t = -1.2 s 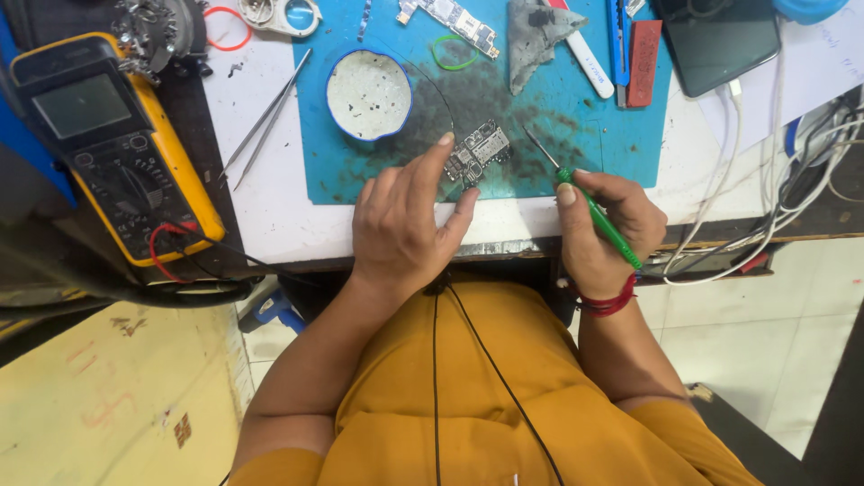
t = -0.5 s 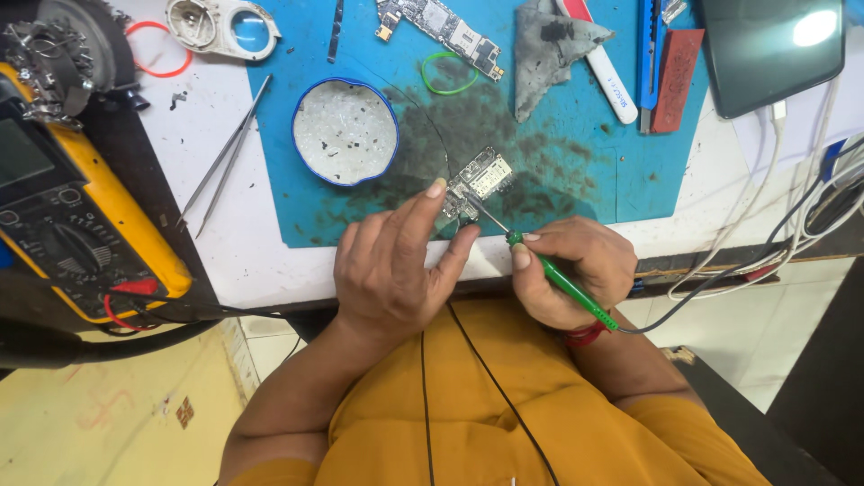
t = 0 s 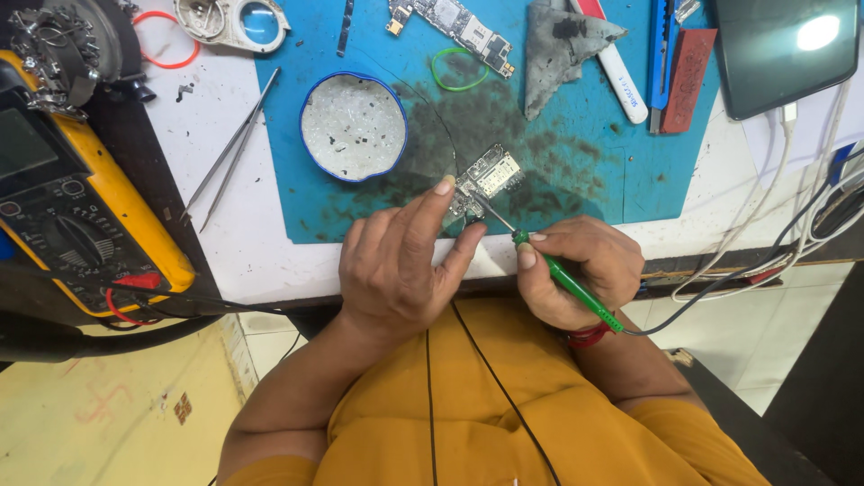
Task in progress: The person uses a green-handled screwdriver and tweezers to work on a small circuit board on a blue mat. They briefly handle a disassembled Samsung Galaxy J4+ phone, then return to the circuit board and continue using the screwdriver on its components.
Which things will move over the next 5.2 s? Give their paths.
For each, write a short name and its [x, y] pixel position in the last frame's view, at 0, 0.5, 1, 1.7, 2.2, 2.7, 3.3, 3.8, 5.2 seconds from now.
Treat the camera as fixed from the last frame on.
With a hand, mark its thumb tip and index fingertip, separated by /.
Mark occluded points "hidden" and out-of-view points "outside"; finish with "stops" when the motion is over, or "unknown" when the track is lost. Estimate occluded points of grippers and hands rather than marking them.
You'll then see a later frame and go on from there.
green-handled soldering iron (screwdriver-like tool): [547, 262] [541, 261] [535, 260] [543, 255] [539, 246] [582, 241] [555, 265] [543, 263] [541, 258]
small dark circuit board with silver shields: [483, 182] [482, 182] [483, 183] [484, 186] [484, 192] [482, 204] [466, 189] [461, 184] [457, 184]
left hand: [477, 227]/[441, 182] [476, 228]/[441, 183] [476, 227]/[442, 183] [477, 229]/[443, 185] [483, 238]/[447, 195] [473, 247]/[457, 184] [459, 234]/[445, 199] [446, 227]/[446, 203] [439, 224]/[443, 202]
right hand: [526, 239]/[542, 238] [519, 240]/[533, 236] [513, 242]/[528, 238] [522, 238]/[537, 235] [510, 249]/[522, 216] [560, 241]/[580, 203] [537, 246]/[553, 244] [523, 245]/[542, 247] [522, 243]/[538, 244]

